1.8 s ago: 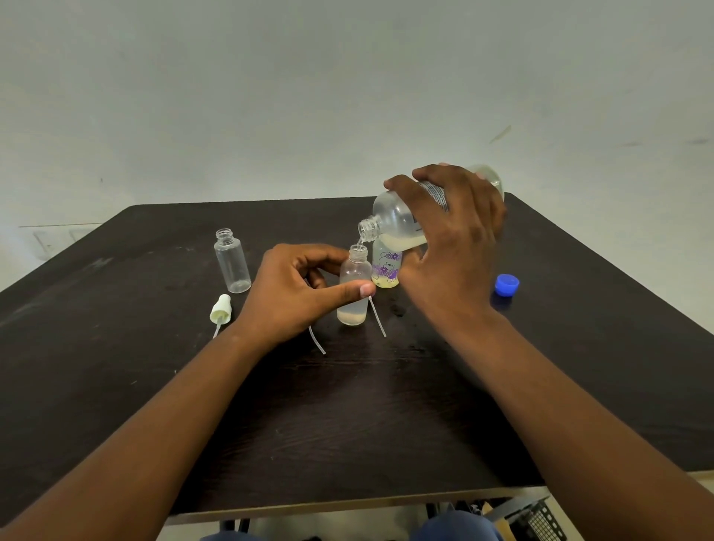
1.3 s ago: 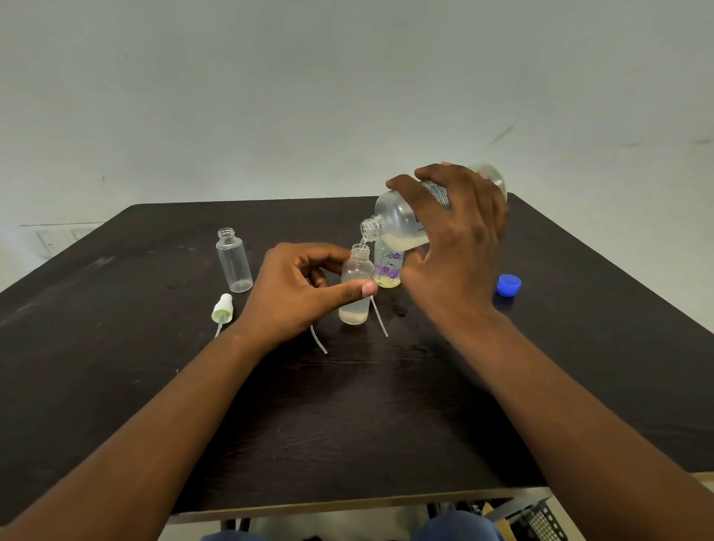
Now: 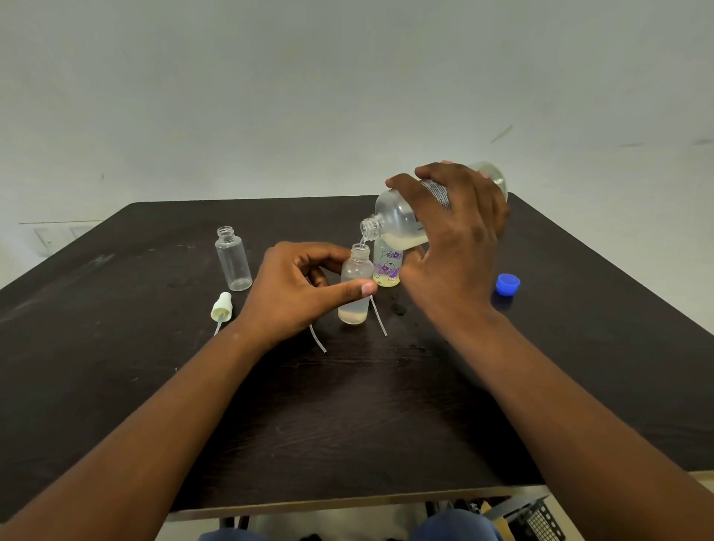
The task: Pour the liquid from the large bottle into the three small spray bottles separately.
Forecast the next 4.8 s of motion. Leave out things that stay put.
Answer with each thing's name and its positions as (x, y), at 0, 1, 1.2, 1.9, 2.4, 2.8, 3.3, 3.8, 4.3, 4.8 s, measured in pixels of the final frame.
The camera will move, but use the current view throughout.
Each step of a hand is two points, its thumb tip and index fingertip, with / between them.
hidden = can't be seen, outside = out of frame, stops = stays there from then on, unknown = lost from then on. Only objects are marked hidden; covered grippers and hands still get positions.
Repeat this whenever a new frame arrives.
large clear bottle with blue label: (432, 204) (431, 203) (431, 204) (430, 205) (422, 225) (392, 239) (393, 241) stops
small clear spray bottle: (356, 286) (356, 286) (356, 285) (356, 284) (336, 264) (317, 252) (312, 257) stops
small clear spray bottle: (233, 261) (233, 261) (233, 261) (233, 261) (233, 261) (233, 261) (233, 261) (233, 261) (232, 260) (241, 219)
left hand: (371, 285)/(365, 262) (371, 284)/(365, 261) (371, 283)/(365, 260) (370, 282)/(365, 259) (349, 256)/(339, 237) (333, 240)/(316, 223) (328, 241)/(310, 235) (304, 213)/(282, 202) (238, 235)/(214, 231) (247, 195)/(221, 191)
right hand: (424, 244)/(402, 177) (425, 243)/(402, 177) (425, 243)/(402, 177) (423, 244)/(401, 179) (379, 239)/(409, 180) (354, 227)/(400, 209) (356, 227)/(401, 210) stops

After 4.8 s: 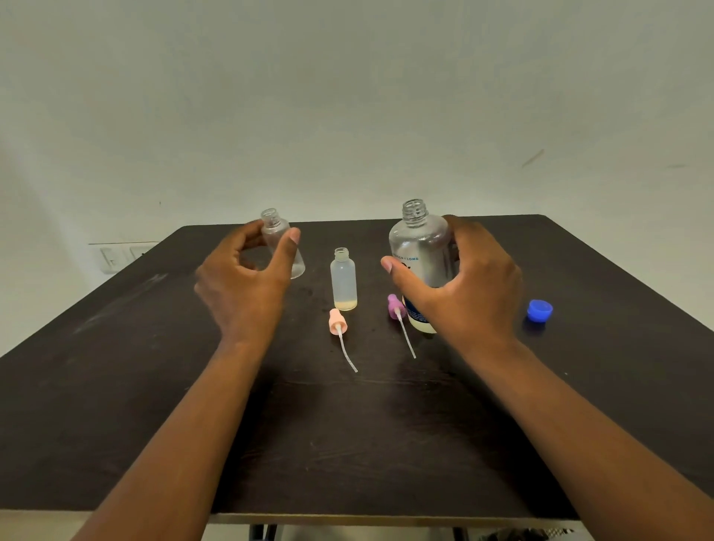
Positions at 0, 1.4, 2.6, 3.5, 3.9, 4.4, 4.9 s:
large clear bottle with blue label: (424, 269) (455, 244) (458, 235) stops
small clear spray bottle: (282, 245) (382, 302) (386, 306) stops
left hand: (288, 224)/(265, 220) (393, 291)/(383, 269) (398, 294)/(389, 275) stops
right hand: (390, 255)/(434, 238) (447, 271)/(432, 207) (451, 267)/(429, 211) (455, 270)/(429, 212) (458, 266)/(427, 211) stops

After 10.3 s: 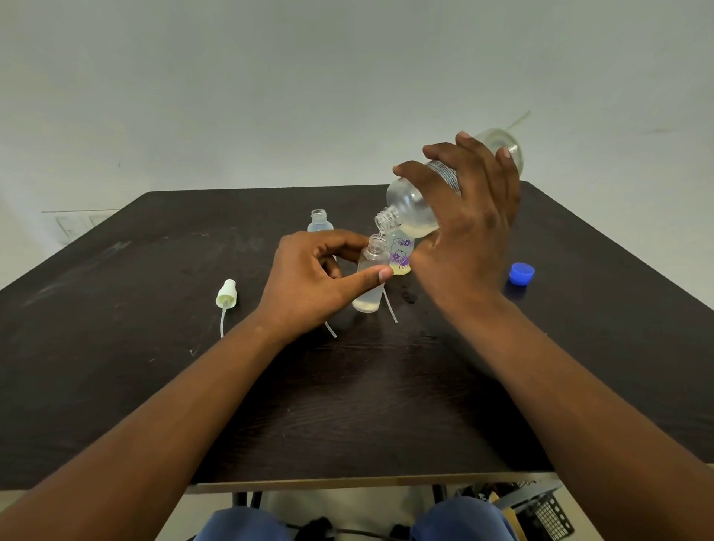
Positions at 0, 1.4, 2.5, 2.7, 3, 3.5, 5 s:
large clear bottle with blue label: (445, 184) (444, 181) (445, 177) (445, 177) (445, 177) (446, 177) (389, 234)
small clear spray bottle: (371, 274) (371, 275) (372, 276) (373, 276) (373, 276) (373, 275) (270, 237)
left hand: (384, 267)/(374, 246) (383, 267)/(373, 246) (385, 269)/(375, 247) (385, 269)/(375, 247) (385, 270)/(377, 248) (386, 267)/(378, 246) (278, 214)/(260, 209)
right hand: (429, 226)/(412, 167) (440, 220)/(405, 165) (438, 217)/(405, 166) (438, 217)/(405, 166) (437, 215)/(403, 167) (439, 212)/(404, 166) (358, 212)/(392, 199)

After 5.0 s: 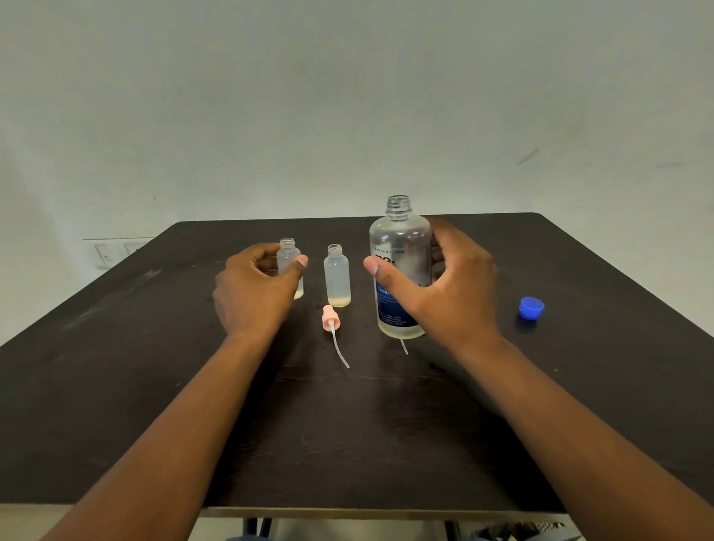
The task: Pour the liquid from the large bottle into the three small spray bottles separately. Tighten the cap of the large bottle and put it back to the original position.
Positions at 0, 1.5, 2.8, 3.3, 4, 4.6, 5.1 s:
large clear bottle with blue label: (400, 271) (428, 254) (536, 217) (487, 243) (424, 293) (422, 304) (421, 303)
blue bottle cap: (531, 308) (531, 308) (518, 329) (399, 249) (363, 222) (380, 239) (381, 239)
left hand: (298, 249)/(282, 244) (394, 269)/(393, 248) (520, 335)/(517, 334) (401, 255)/(399, 241) (357, 226)/(364, 199) (371, 250)/(384, 222) (369, 242)/(375, 223)
right hand: (371, 252)/(403, 238) (398, 239)/(433, 218) (508, 190)/(559, 170) (465, 216)/(495, 199) (392, 286)/(415, 246) (388, 297)/(407, 257) (388, 298)/(407, 258)

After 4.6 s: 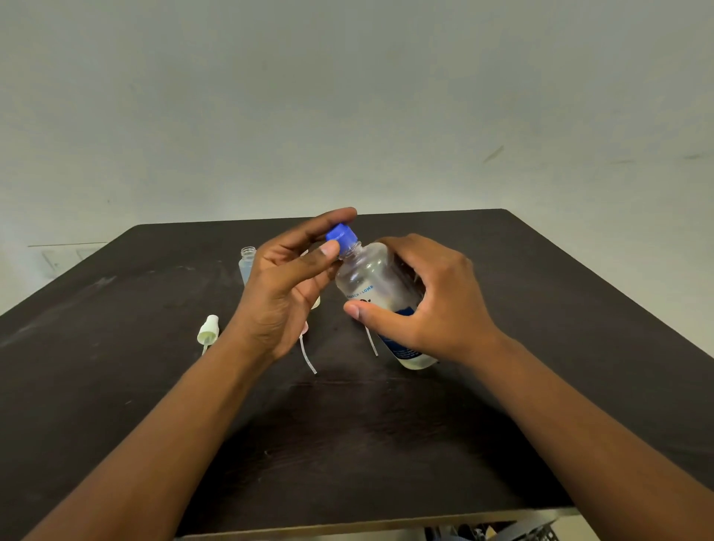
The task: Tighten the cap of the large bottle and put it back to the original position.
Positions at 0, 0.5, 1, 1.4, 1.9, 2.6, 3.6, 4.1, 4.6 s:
large clear bottle with blue label: (386, 305) (386, 303) (384, 307) (384, 306) (386, 306) (379, 290) (395, 290) (398, 285) (467, 219)
blue bottle cap: (341, 239) (343, 239) (343, 246) (342, 242) (342, 243) (362, 209) (403, 195) (401, 191) (483, 129)
left hand: (332, 251)/(345, 221) (329, 243)/(336, 223) (342, 245)/(335, 229) (338, 245)/(332, 231) (334, 251)/(328, 236) (349, 244)/(350, 194) (406, 320)/(389, 231) (407, 316)/(391, 228) (419, 316)/(401, 236)
right hand: (351, 299)/(371, 256) (351, 300)/(371, 258) (349, 305)/(369, 260) (348, 303)/(369, 260) (350, 305)/(370, 263) (360, 280)/(368, 241) (388, 204)/(407, 194) (369, 282)/(406, 177) (448, 210)/(496, 116)

